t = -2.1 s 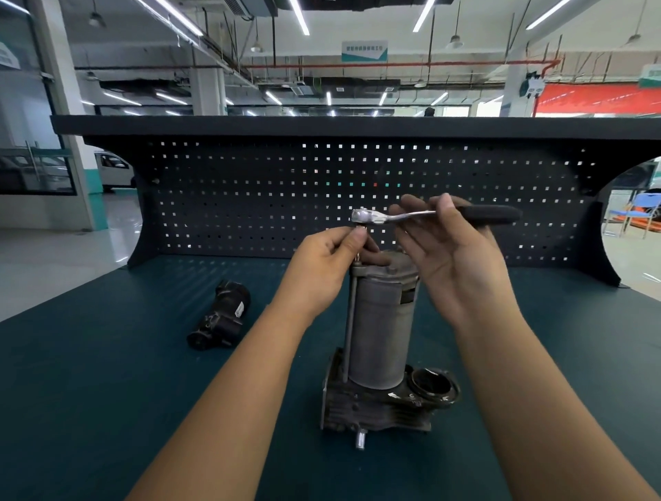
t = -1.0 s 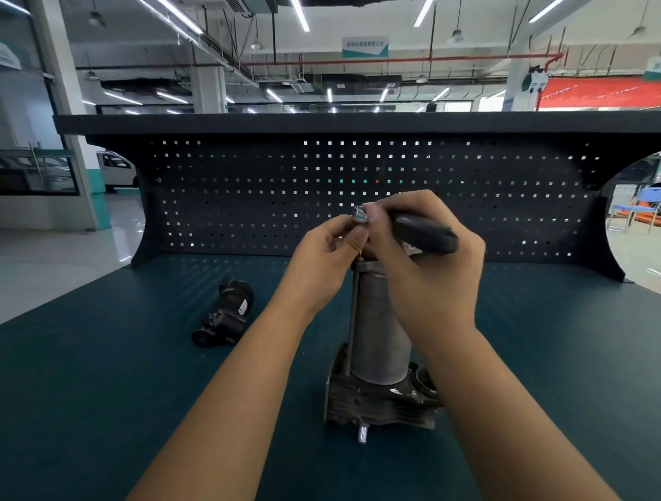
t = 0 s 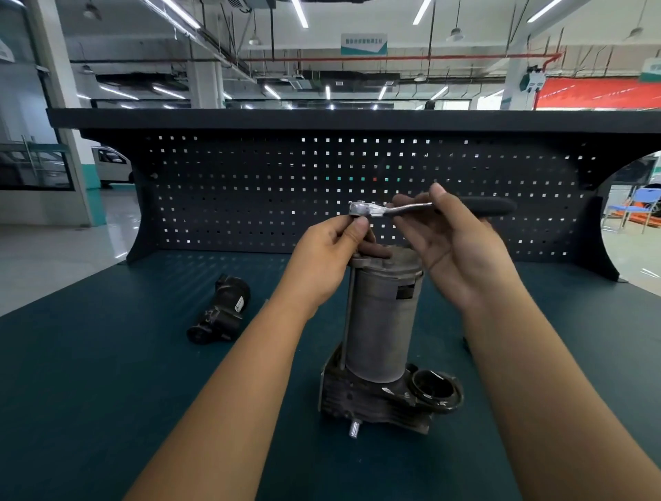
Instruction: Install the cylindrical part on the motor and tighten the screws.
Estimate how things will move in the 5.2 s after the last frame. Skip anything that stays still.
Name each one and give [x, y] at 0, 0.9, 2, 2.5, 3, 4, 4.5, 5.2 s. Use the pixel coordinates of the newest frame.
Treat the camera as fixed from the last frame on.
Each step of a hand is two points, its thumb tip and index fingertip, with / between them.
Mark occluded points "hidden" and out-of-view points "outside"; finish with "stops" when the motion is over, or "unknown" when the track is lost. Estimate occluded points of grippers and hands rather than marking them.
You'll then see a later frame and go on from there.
ratchet wrench with black handle: [434, 207] [464, 180] [450, 327] [419, 351] [385, 353] [353, 326] [352, 334] [393, 320]
motor assembly with gray metal cylinder: [379, 341] [384, 346] [399, 362] [369, 344] [352, 344] [320, 324] [323, 323] [355, 319]
left hand: [365, 217]/[375, 241] [383, 251]/[378, 244] [446, 310]/[445, 265] [402, 303]/[377, 255] [383, 292]/[391, 246] [248, 278]/[265, 280] [237, 331]/[238, 330] [246, 337]/[230, 340]
right hand: [428, 186]/[419, 198] [429, 155]/[426, 163] [421, 322]/[415, 301] [380, 357]/[392, 295] [358, 359]/[372, 305] [307, 333]/[330, 291] [306, 337]/[331, 292] [350, 322]/[362, 285]

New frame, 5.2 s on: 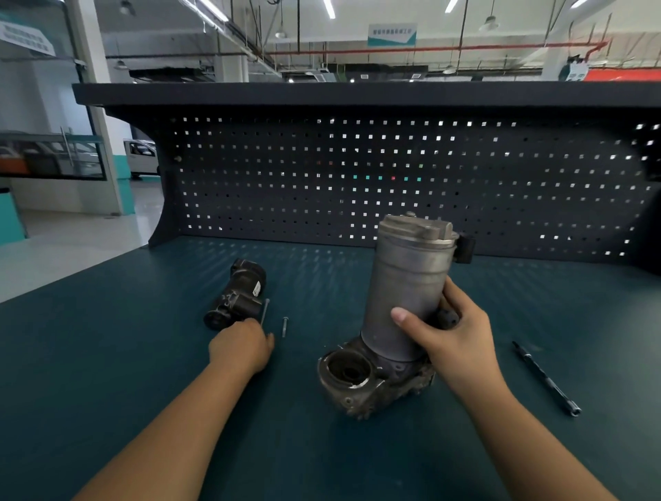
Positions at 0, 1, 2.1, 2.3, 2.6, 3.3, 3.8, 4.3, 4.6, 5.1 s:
long steel bolt: [264, 313] [418, 99] [432, 120] [421, 122] [433, 122] [428, 269] [425, 295] [427, 297] [427, 298] [419, 286]
left hand: [267, 329]/[249, 331] [439, 154]/[450, 154] [440, 168]/[450, 172] [434, 168]/[442, 171] [441, 176]/[451, 182] [459, 187]/[462, 193] [458, 207]/[461, 205] [460, 210]/[459, 214] [460, 211]/[463, 210] [428, 339]/[410, 343]
right hand: [393, 318]/[405, 274] [393, 323]/[408, 276] [409, 307]/[411, 266] [417, 303]/[411, 269] [423, 305]/[413, 271] [425, 303]/[416, 268] [424, 301]/[414, 266] [421, 301]/[413, 267] [421, 304]/[414, 269] [425, 305]/[412, 272]

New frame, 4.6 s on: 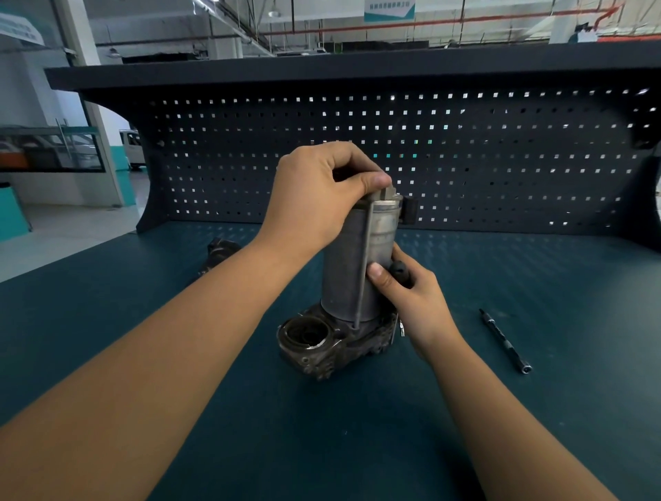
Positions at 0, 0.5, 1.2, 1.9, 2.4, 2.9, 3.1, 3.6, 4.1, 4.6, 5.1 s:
ratchet wrench with black handle: [400, 272] [400, 272] [398, 270] [394, 272] [387, 277] stops
long steel bolt: [365, 259] [366, 251] [362, 251] [360, 253] [349, 257] [350, 258] [351, 258] [349, 264] stops
left hand: [390, 172]/[390, 171] [374, 301]/[354, 304] [364, 297]/[355, 298] [361, 299]/[349, 300] [351, 308]/[339, 310] [349, 310]/[338, 313] [351, 311]/[338, 313] [353, 180]/[352, 147] [375, 192]/[366, 191] [371, 194]/[360, 199] [356, 188]/[363, 191]
right hand: [367, 268]/[364, 236] [368, 268]/[363, 239] [366, 268]/[361, 241] [360, 270]/[360, 241] [347, 282]/[357, 245] [341, 289]/[349, 255] [339, 292]/[350, 253] [338, 294]/[350, 252] [338, 293]/[355, 248] [344, 293]/[354, 248] [348, 289]/[357, 250]

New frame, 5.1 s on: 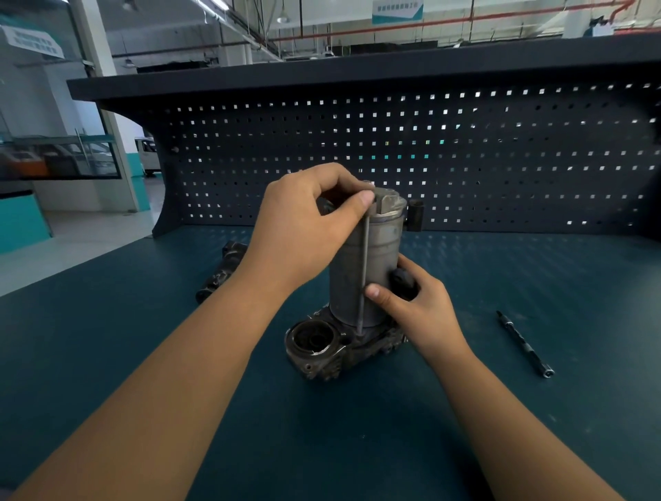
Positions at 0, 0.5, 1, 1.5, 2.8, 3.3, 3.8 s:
ratchet wrench with black handle: [404, 282] [403, 281] [403, 280] [403, 282] [456, 288] [531, 97] [457, 115]
long steel bolt: [365, 264] [363, 263] [365, 264] [364, 264] [354, 255] stops
left hand: [372, 189]/[379, 192] [372, 185]/[381, 184] [373, 189]/[385, 184] [385, 186]/[375, 176] [368, 172]/[396, 192] [320, 160]/[392, 192] [326, 162]/[390, 193]
right hand: [364, 290]/[372, 251] [365, 290]/[370, 251] [366, 289]/[371, 250] [365, 290]/[370, 252] [456, 216]/[447, 244] outside [531, 90]/[470, 132]

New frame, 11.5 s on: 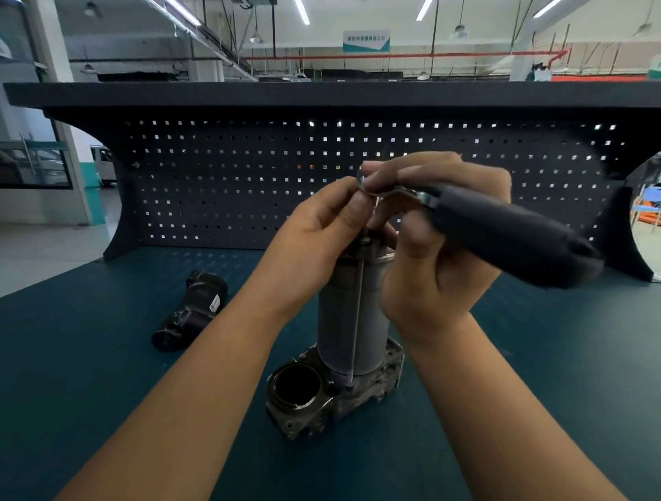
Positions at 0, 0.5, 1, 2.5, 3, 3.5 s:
ratchet wrench with black handle: hidden [460, 162] [493, 159] [494, 166] [467, 166] [465, 166]
left hand: [373, 200]/[401, 195] [368, 197]/[386, 221] [373, 200]/[396, 218] [367, 191]/[395, 208] [368, 196]/[391, 225] [373, 192]/[388, 230]

